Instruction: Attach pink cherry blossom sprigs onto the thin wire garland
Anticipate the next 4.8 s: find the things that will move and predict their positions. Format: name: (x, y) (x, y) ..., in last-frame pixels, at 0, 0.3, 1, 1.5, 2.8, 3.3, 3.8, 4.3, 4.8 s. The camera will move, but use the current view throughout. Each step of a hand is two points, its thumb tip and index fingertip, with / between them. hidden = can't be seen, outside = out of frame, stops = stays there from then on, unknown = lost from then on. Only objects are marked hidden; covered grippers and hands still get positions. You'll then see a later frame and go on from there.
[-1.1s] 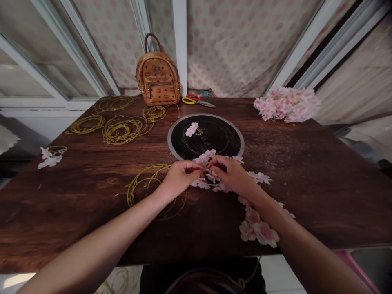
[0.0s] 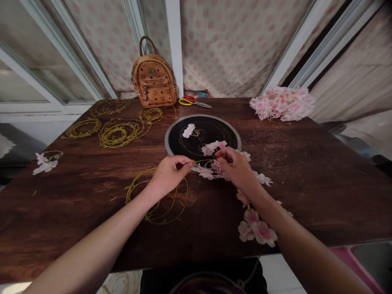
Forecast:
wire garland with pink blossoms: (213, 169) (214, 168) (216, 171) (217, 170) (224, 167) (232, 165) (238, 156) (246, 154) (243, 155)
left hand: (193, 164)/(196, 166) (195, 167)/(199, 168) (192, 167)/(197, 164) (186, 163)/(192, 161) (199, 162)/(202, 163) (206, 165)/(210, 168) (216, 160)/(218, 163) (211, 164)/(216, 165) (206, 160)/(210, 163)
right hand: (220, 159)/(216, 157) (224, 153)/(219, 152) (212, 164)/(208, 165) (214, 163)/(211, 165) (244, 193)/(237, 200) (287, 160)/(286, 154) (240, 171)/(232, 171) (220, 159)/(212, 160) (214, 160)/(214, 166)

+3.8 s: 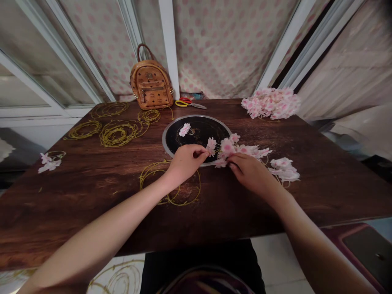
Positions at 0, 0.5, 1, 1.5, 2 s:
wire garland with pink blossoms: (228, 150) (235, 147) (232, 149) (235, 156) (237, 157)
left hand: (208, 154)/(211, 157) (205, 158)/(210, 159) (200, 155)/(204, 158) (189, 161)/(193, 163) (166, 167)/(169, 169)
right hand: (231, 164)/(224, 164) (212, 153)/(205, 155) (207, 154)/(207, 161) (209, 156)/(208, 161) (218, 150)/(216, 154)

